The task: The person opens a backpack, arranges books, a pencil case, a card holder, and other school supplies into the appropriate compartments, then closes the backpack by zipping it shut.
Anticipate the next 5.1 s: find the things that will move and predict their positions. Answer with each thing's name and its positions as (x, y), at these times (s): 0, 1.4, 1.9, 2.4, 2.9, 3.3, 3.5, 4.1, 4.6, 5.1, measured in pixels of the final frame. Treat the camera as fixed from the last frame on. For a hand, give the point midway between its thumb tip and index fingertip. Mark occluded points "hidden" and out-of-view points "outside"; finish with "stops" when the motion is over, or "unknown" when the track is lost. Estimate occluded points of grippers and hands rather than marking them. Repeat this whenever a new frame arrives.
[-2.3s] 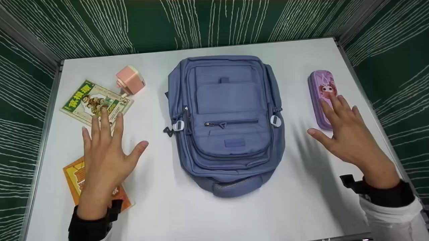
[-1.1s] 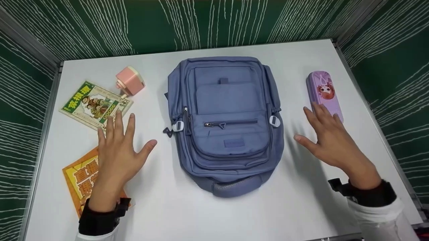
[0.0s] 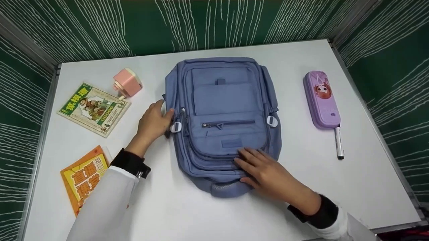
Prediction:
blue backpack: (223, 125) (223, 122) (222, 119) (221, 117) (218, 114) (217, 112) (215, 109) stops
left hand: (176, 103) (181, 121) (186, 136) (189, 144) (195, 149) (200, 152) (203, 153) (211, 153) stops
right hand: (247, 168) (274, 159) (283, 149) (286, 140) (286, 125) (283, 114) (280, 107) (275, 96) (274, 93) (257, 130)

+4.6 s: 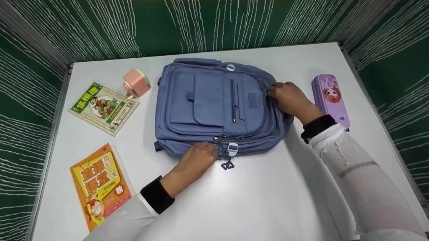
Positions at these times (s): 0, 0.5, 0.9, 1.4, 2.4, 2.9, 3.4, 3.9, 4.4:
left hand: (218, 154) (219, 153) (219, 152) (219, 153) (217, 152) (212, 151) (207, 151) (201, 151) (197, 147)
right hand: (282, 96) (264, 132) (245, 167) (241, 162) (253, 160) (274, 160) (292, 151) (301, 143) (302, 161)

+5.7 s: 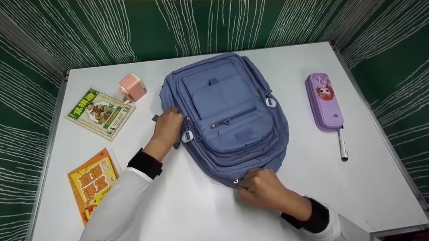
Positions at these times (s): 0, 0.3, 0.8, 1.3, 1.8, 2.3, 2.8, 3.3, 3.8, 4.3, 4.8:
left hand: (186, 119) (188, 111) (207, 126) (223, 166) (218, 168) (211, 168) (206, 167) (226, 168) (250, 164) (246, 160) (244, 162)
right hand: (253, 188) (247, 189) (237, 185) (236, 185) (233, 181) (249, 178) (271, 167) (275, 167) (271, 168) (287, 156) (295, 138)

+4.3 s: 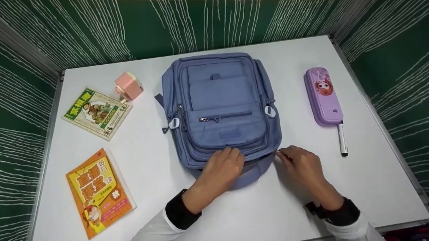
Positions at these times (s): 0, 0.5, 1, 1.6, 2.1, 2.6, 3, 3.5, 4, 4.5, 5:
left hand: (244, 158) (242, 160) (240, 161) (241, 163) (243, 158) (249, 150) (241, 149) (172, 147) (106, 189) (105, 202) (101, 202)
right hand: (286, 153) (294, 134) (290, 122) (284, 109) (284, 112) (250, 150) (251, 146) (251, 137) (252, 130) (251, 125) (252, 126)

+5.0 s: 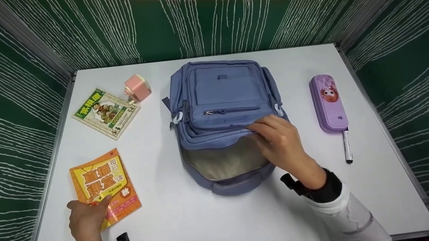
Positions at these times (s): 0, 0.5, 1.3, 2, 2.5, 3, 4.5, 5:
orange book: (106, 188) (117, 183) (203, 190) (229, 151) (239, 137) hidden hidden hidden
left hand: (107, 200) (110, 189) (193, 174) (220, 143) (220, 128) unknown
right hand: (258, 129) (257, 127) (258, 119) (256, 121) (256, 123) (259, 124) (252, 152) (252, 152)

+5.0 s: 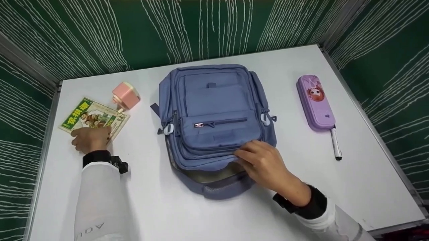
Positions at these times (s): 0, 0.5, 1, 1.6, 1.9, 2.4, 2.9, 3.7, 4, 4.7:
green and cream book: (95, 119) (95, 119) (86, 128) (84, 126) (106, 137) (182, 205) (210, 173) (223, 152) hidden hidden
left hand: (103, 130) (104, 132) (90, 138) (95, 139) (115, 140) (168, 174) (195, 158) (213, 148) (212, 135) (205, 137)
right hand: (243, 155) (244, 154) (243, 153) (244, 149) (244, 143) (246, 129) (245, 127) (246, 133) (246, 137) (245, 144)

